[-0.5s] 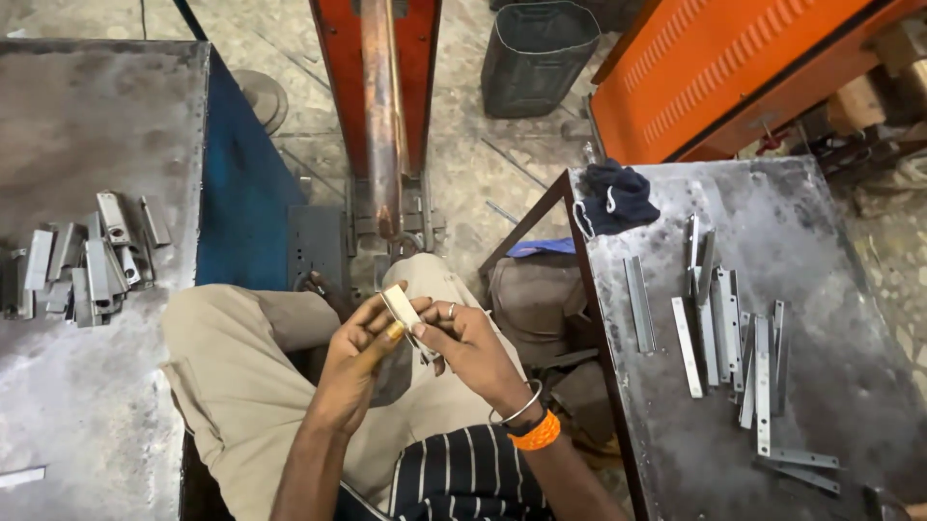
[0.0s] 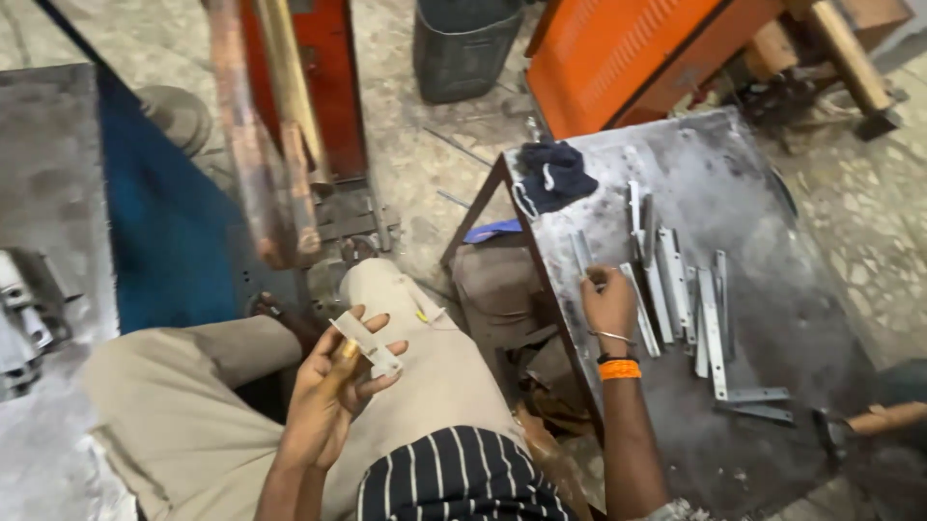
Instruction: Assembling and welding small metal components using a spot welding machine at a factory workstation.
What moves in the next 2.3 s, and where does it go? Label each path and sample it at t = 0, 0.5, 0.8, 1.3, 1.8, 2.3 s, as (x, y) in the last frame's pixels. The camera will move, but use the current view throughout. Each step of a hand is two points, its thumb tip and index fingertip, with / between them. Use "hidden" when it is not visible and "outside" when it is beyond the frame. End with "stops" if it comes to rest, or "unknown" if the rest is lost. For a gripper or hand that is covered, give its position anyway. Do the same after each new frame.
short metal hinge bracket: (365, 343) (384, 344) (365, 338) (278, 344) (332, 337) (346, 344)
long gray metal channel with holes: (585, 265) (601, 260) (604, 252) (324, 416) (349, 376) (316, 362)
left hand: (350, 342)/(362, 310) (369, 340)/(381, 308) (351, 338)/(363, 307) (256, 347)/(261, 330) (326, 341)/(330, 323) (327, 351)/(342, 324)
right hand: (576, 279)/(584, 274) (608, 275)/(612, 273) (593, 273)/(600, 269) (389, 378)/(386, 352) (369, 361)/(363, 338) (380, 346)/(375, 338)

